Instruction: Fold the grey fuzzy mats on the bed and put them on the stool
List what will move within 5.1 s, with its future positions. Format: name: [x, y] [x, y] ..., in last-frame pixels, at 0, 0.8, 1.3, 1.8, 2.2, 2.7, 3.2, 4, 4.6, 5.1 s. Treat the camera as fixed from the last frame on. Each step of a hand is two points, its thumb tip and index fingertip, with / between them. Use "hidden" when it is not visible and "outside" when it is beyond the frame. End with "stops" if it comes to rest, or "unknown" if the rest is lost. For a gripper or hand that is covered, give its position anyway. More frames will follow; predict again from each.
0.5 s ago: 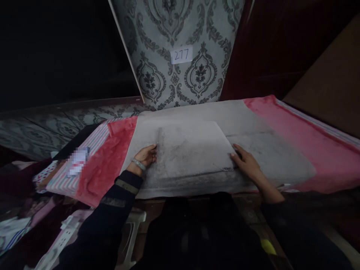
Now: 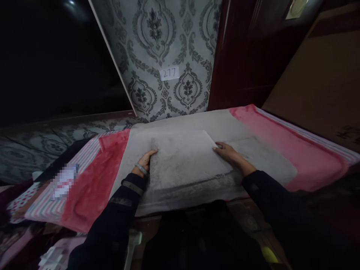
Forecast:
folded grey fuzzy mat: [184, 156] [182, 151] [183, 153] [185, 155] [185, 154] [184, 151] [188, 129] [184, 151] stops
left hand: [160, 151]/[162, 150] [170, 166]/[167, 163] [174, 168]/[172, 168] [171, 178]/[168, 177] [151, 172]/[153, 171] [153, 165]/[155, 156] [142, 123]/[145, 113] [161, 178]/[161, 172] [164, 168]/[162, 163] [162, 164]/[161, 163]
right hand: [213, 148]/[212, 143] [200, 122]/[198, 113] [217, 170]/[217, 163] [208, 178]/[208, 171] [210, 177]/[210, 172] [202, 172]/[205, 168] [219, 123]/[217, 116] [217, 166]/[217, 160] [218, 169]/[219, 158] [208, 177]/[201, 164]

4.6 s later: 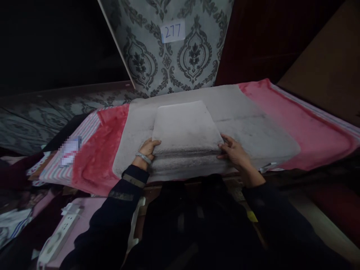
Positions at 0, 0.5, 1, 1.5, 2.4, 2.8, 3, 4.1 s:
left hand: [162, 143]/[161, 138] [160, 139]/[160, 137] [162, 132]/[161, 125] [165, 161]/[168, 158] [169, 154]/[173, 154] [171, 155]/[174, 157] [171, 156]/[174, 159] [170, 157]/[174, 159]
right hand: [216, 145]/[219, 134] [206, 151]/[200, 139] [209, 151]/[197, 142] [192, 151]/[183, 143] [186, 149]/[177, 142] [208, 148]/[195, 139] [210, 148]/[196, 141] [202, 150]/[186, 141]

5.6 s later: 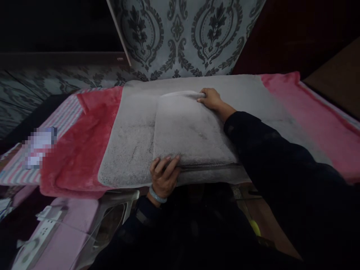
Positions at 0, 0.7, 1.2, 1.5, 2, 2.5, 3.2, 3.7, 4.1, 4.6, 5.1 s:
left hand: [177, 168]/[180, 172] [185, 162]/[188, 152] [189, 162]/[186, 144] [188, 162]/[185, 144] [191, 165]/[190, 148] [210, 174]/[213, 157] [176, 178]/[176, 164] [169, 176]/[169, 163] [180, 173]/[181, 157] [195, 168]/[195, 151] [196, 168]/[197, 152]
right hand: [197, 100]/[198, 95] [204, 156]/[197, 138] [202, 159]/[197, 144] [202, 158]/[197, 144] [219, 153]/[208, 142] [226, 156]/[219, 142] [179, 169]/[167, 161] [165, 155]/[160, 143] [198, 154]/[190, 142] [209, 150]/[204, 136] [229, 147]/[225, 135]

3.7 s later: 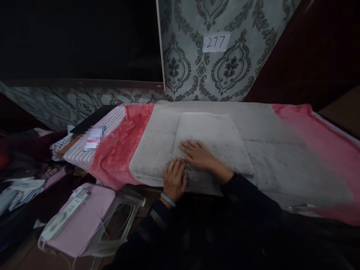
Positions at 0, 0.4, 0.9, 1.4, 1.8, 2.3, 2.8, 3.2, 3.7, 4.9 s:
folded grey fuzzy mat: [209, 141] [209, 141] [209, 141] [209, 141] [209, 141] [209, 141] [209, 141] [209, 141] [211, 140] [177, 166]
left hand: [185, 174]/[186, 162] [195, 171]/[197, 157] [207, 171]/[208, 156] [208, 171]/[211, 157] [208, 172]/[209, 157] [208, 171]/[211, 159] [215, 173]/[220, 162] [198, 174]/[201, 174] [206, 178]/[210, 175] [148, 172]/[147, 164]
right hand: [183, 157]/[180, 147] [211, 158]/[205, 149] [221, 158]/[217, 147] [240, 158]/[237, 148] [241, 158]/[238, 148] [242, 159]/[239, 149] [244, 158]/[240, 148] [255, 159]/[252, 149] [233, 160]/[234, 156] [227, 148]/[226, 149]

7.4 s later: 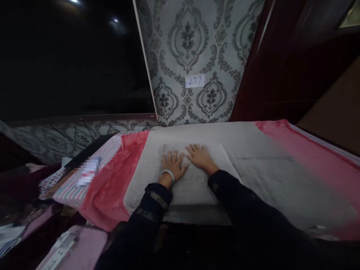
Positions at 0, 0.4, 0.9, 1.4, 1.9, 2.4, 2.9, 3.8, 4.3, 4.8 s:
left hand: [187, 165]/[183, 154] [182, 157]/[179, 149] [179, 152]/[175, 147] [179, 151]/[176, 146] [187, 181]/[185, 168] [188, 180]/[185, 167] [188, 182]/[186, 169] [174, 189]/[172, 176] [174, 168]/[174, 159] [178, 171]/[175, 160]
right hand: [185, 152]/[184, 144] [186, 155]/[186, 148] [200, 150]/[201, 145] [222, 157]/[221, 150] [192, 184]/[192, 171] [232, 190]/[232, 175] [195, 187]/[192, 173] [193, 196]/[191, 180] [189, 168]/[184, 156] [195, 165]/[196, 154]

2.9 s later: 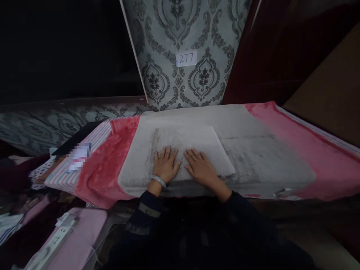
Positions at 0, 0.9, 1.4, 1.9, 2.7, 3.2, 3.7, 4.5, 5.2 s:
left hand: [179, 161]/[177, 150] [165, 168]/[164, 157] [164, 149]/[165, 141] [169, 152]/[167, 143] [169, 138]/[168, 132] [170, 137]/[168, 131] [170, 136]/[169, 131] [184, 156]/[183, 145] [193, 184]/[195, 169]
right hand: [185, 165]/[183, 153] [183, 172]/[182, 160] [180, 148]/[175, 138] [185, 146]/[187, 136] [180, 135]/[180, 130] [207, 134]/[207, 129] [188, 161]/[189, 149] [198, 163]/[201, 151] [200, 164]/[202, 152]

